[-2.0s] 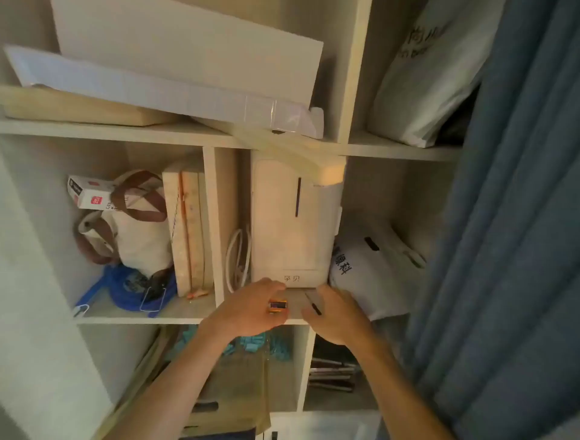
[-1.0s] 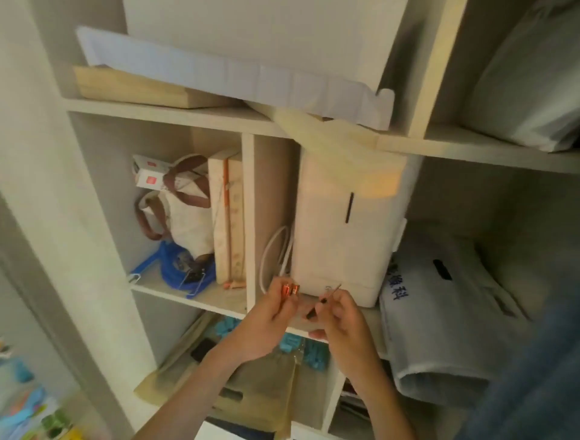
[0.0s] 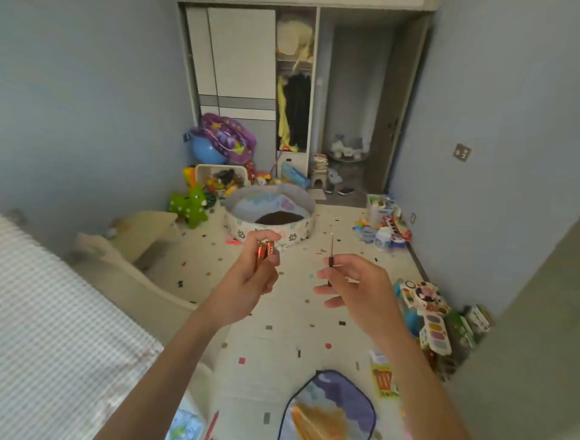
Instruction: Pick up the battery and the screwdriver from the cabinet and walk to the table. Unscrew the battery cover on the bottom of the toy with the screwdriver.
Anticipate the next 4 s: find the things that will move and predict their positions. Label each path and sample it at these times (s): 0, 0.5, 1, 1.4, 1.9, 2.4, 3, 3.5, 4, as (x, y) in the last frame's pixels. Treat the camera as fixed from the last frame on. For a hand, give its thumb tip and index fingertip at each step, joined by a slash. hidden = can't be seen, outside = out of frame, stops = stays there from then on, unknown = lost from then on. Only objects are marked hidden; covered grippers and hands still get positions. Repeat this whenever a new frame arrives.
small black screwdriver: (331, 259) (266, 182) (233, 147) (199, 129) (149, 123) (113, 142) (130, 219) (131, 227) (134, 226)
orange AA battery: (270, 248) (234, 185) (217, 153) (186, 135) (134, 128) hidden hidden hidden hidden
dark blue AA battery: (266, 249) (232, 185) (215, 153) (185, 134) (135, 127) (99, 144) hidden hidden hidden
orange AA battery: (261, 251) (228, 190) (212, 158) (182, 139) (133, 130) (98, 148) (131, 232) hidden hidden
left hand: (271, 254)/(276, 241) (237, 186)/(236, 175) (218, 152)/(215, 147) (187, 134)/(186, 131) (138, 126)/(135, 123) (101, 145)/(99, 141) (132, 230)/(130, 230) (136, 233)/(129, 235) (136, 232)/(132, 236)
right hand: (332, 270)/(326, 265) (268, 189)/(264, 187) (236, 152)/(233, 151) (201, 133)/(199, 130) (152, 126)/(150, 126) (116, 143)/(115, 144) (132, 220)/(132, 219) (134, 227)/(132, 227) (137, 226)/(135, 226)

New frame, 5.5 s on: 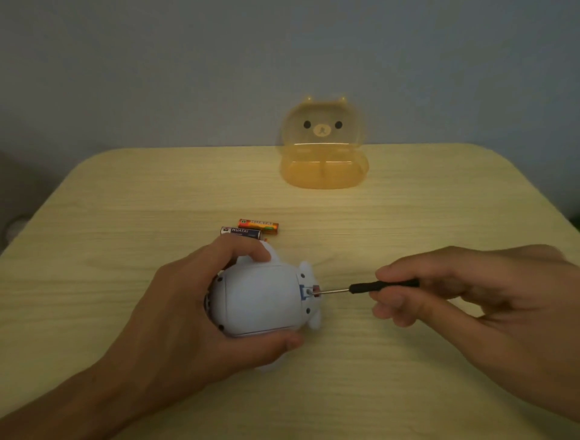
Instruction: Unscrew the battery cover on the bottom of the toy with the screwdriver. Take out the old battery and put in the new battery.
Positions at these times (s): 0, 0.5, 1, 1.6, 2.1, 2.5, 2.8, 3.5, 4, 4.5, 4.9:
small black screwdriver: (364, 288) (350, 288) (358, 281) (357, 283) (362, 282) (364, 284) (366, 253) hidden hidden hidden hidden
pale blue toy airplane: (265, 298) (265, 299) (264, 297) (266, 297) (266, 297) (266, 296) (268, 297) (301, 308) (308, 323) (297, 316) (296, 314)
pale blue battery cover: (263, 298) (266, 299) (266, 297) (269, 296) (269, 297) (269, 297) (269, 296) (292, 310) (296, 331) (260, 269) (177, 298)
left hand: (303, 356)/(274, 266) (299, 358)/(274, 267) (296, 356)/(277, 267) (301, 356)/(280, 266) (301, 356)/(280, 268) (301, 357)/(280, 268) (302, 354)/(282, 264) (322, 365)/(301, 276) (328, 354)/(338, 307) (269, 316)/(301, 213) (186, 350)/(220, 271)
right hand: (381, 300)/(370, 281) (387, 290)/(358, 277) (366, 288)/(352, 264) (377, 290)/(354, 267) (375, 286)/(358, 260) (378, 283)/(373, 279) (380, 257)/(373, 247) (341, 347)/(318, 254) (330, 346)/(301, 274) (337, 346)/(310, 287) (339, 349)/(309, 281)

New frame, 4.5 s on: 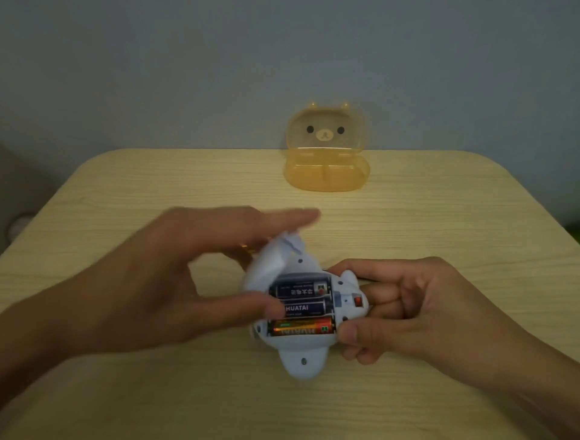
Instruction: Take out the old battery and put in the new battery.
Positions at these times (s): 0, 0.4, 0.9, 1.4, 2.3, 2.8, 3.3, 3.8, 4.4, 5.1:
pale blue toy airplane: (304, 310) (304, 308) (306, 312) (297, 312) (310, 305) (314, 303) (316, 310) (305, 307) (306, 300) (313, 299)
pale blue battery cover: (273, 261) (184, 293) hidden hidden (187, 302) stops
dark blue AA battery: (302, 289) (297, 289) (293, 290) (282, 282) (315, 167) (310, 163) stops
dark blue AA battery: (304, 308) (298, 308) (299, 308) (298, 309) (306, 303) (310, 300) (303, 296) (295, 295) (317, 161) (308, 169)
orange AA battery: (301, 327) (300, 326) (301, 327) (291, 329) (309, 321) (313, 318) (337, 316) (309, 320) (305, 316) (311, 308)
left hand: (278, 309)/(311, 210) (194, 344)/(227, 268) (319, 349)/(326, 291) (307, 291)/(302, 279) (320, 168)/(326, 161) (323, 263)/(322, 258) (336, 305)/(327, 298) (308, 309)/(307, 291) (319, 162)/(328, 152) (320, 265)/(332, 257)
right hand: (344, 339)/(317, 283) (346, 342)/(316, 277) (339, 337)/(312, 271) (333, 336)/(305, 284) (347, 334)/(322, 267) (352, 329)/(323, 267) (352, 324)/(322, 267) (338, 324)/(314, 271) (341, 326)/(321, 262) (350, 319)/(324, 262)

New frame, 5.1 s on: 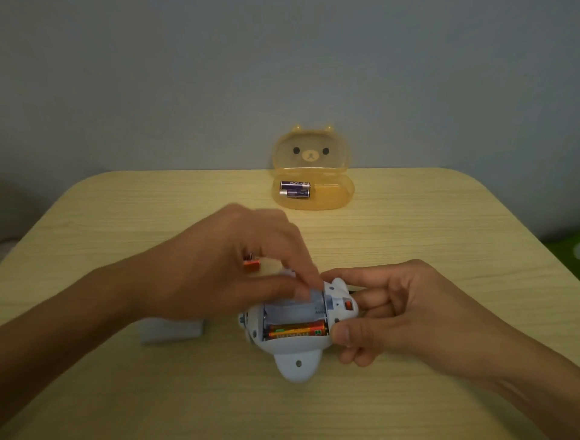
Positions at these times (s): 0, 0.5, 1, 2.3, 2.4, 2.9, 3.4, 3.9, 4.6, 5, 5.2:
pale blue toy airplane: (298, 319) (295, 323) (292, 316) (300, 311) (299, 312) (301, 314) (301, 312) stops
orange AA battery: (249, 243) (249, 243) (249, 243) (249, 243) (249, 243) (249, 243) (249, 243) (249, 243) (271, 203) (272, 218) (287, 258)
dark blue AA battery: (229, 252) (229, 252) (229, 252) (229, 252) (229, 252) (227, 252) (268, 283) (296, 306) stops
orange AA battery: (295, 329) (289, 330) (303, 296) (327, 184) stops
left hand: (304, 285)/(316, 277) (309, 360)/(312, 336) (292, 301)/(304, 286) (248, 228)/(254, 223) (230, 247)/(234, 241) (214, 257)/(225, 247) (258, 283)/(282, 270) (286, 322)/(299, 316) (271, 204)/(270, 191) (264, 210)/(274, 202) (278, 244)/(305, 226)
right hand: (334, 339)/(309, 281) (327, 343)/(303, 285) (326, 334)/(305, 282) (340, 346)/(312, 280) (340, 346)/(313, 282) (341, 345)/(315, 278) (338, 340)/(314, 278) (335, 337)/(312, 275) (336, 334)/(315, 270) stops

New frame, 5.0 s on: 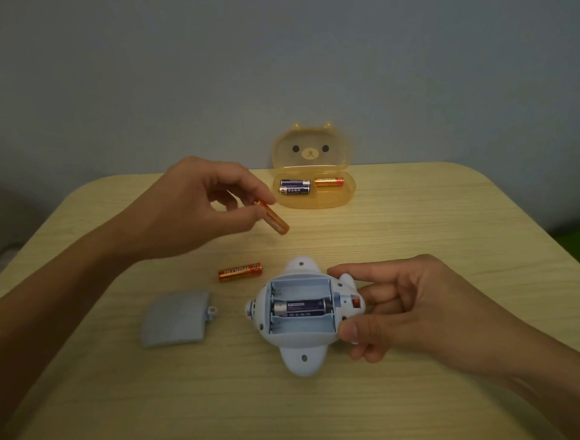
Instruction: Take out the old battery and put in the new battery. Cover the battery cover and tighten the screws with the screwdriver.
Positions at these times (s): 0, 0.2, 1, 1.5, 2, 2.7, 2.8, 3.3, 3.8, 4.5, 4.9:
pale blue toy airplane: (304, 309) (304, 309) (300, 313) (302, 306) (304, 308) (306, 311) (305, 312) (296, 299) (293, 300) (301, 302) (299, 304)
pale blue battery cover: (176, 318) (176, 318) (176, 318) (176, 318) (176, 318) (176, 318) (176, 318) (176, 318) (207, 272) (289, 295) (287, 296)
orange AA battery: (272, 218) (288, 258) (306, 291) (298, 286) (305, 286) (314, 283) (313, 283) (292, 281) (290, 283) hidden hidden
dark blue AA battery: (302, 308) (300, 307) (297, 310) (298, 303) (301, 303) (318, 297) (316, 298) (291, 297) (288, 298) hidden hidden
orange AA battery: (240, 271) (240, 271) (244, 271) (246, 271) (292, 274) (315, 319) (310, 318) (287, 313) (284, 316) hidden hidden
left hand: (264, 210)/(273, 201) (278, 245)/(306, 226) (306, 291)/(309, 290) (250, 278)/(254, 261) (285, 283)/(300, 258) (306, 309)/(323, 310) (298, 308)/(321, 311) (189, 336)/(211, 274) (217, 298)/(240, 236) (302, 322)/(309, 259) (300, 330)/(309, 267)
right hand: (343, 335)/(319, 271) (340, 334)/(319, 269) (337, 336)/(314, 273) (340, 332)/(319, 270) (339, 333)/(317, 270) (337, 332)/(315, 281) (336, 329)/(315, 281) (336, 324)/(314, 265) (331, 328)/(314, 264) (341, 330)/(316, 273) (333, 281)/(311, 281)

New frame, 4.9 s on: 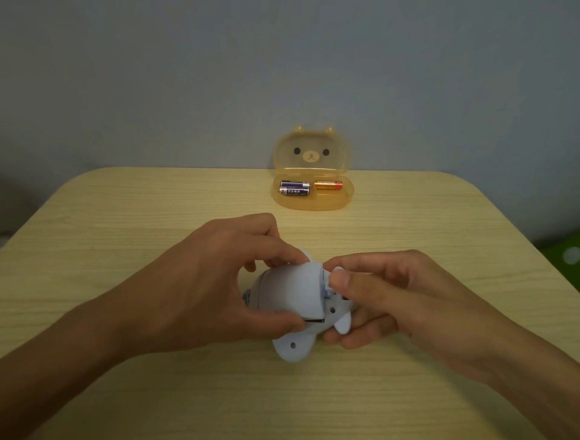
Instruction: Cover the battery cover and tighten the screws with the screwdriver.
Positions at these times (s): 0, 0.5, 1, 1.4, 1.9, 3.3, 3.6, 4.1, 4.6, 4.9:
small black screwdriver: hidden hidden hidden (339, 303) (340, 309) (356, 264) (347, 265) (343, 264) (349, 272) (372, 240)
pale blue toy airplane: (300, 300) (297, 299) (299, 302) (287, 290) (272, 271) (274, 273) (274, 273) (271, 271) (272, 272) (281, 278)
pale blue battery cover: (292, 291) (289, 291) (293, 297) (282, 283) (271, 266) (278, 269) (278, 270) (275, 269) (275, 270) (278, 274)
left hand: (299, 326)/(309, 266) (298, 328)/(309, 269) (301, 336)/(313, 264) (283, 324)/(298, 256) (273, 304)/(286, 239) (279, 304)/(290, 238) (279, 305)/(290, 240) (277, 305)/(288, 237) (277, 306)/(288, 238) (282, 307)/(291, 239)
right hand: (336, 279)/(311, 280) (331, 281)/(316, 278) (340, 291)/(326, 277) (359, 311)/(342, 261) (350, 299)/(339, 301) (363, 269)/(368, 260) (379, 261)/(364, 257) (370, 258)/(360, 256) (347, 260)/(398, 290) (392, 217)/(391, 262)

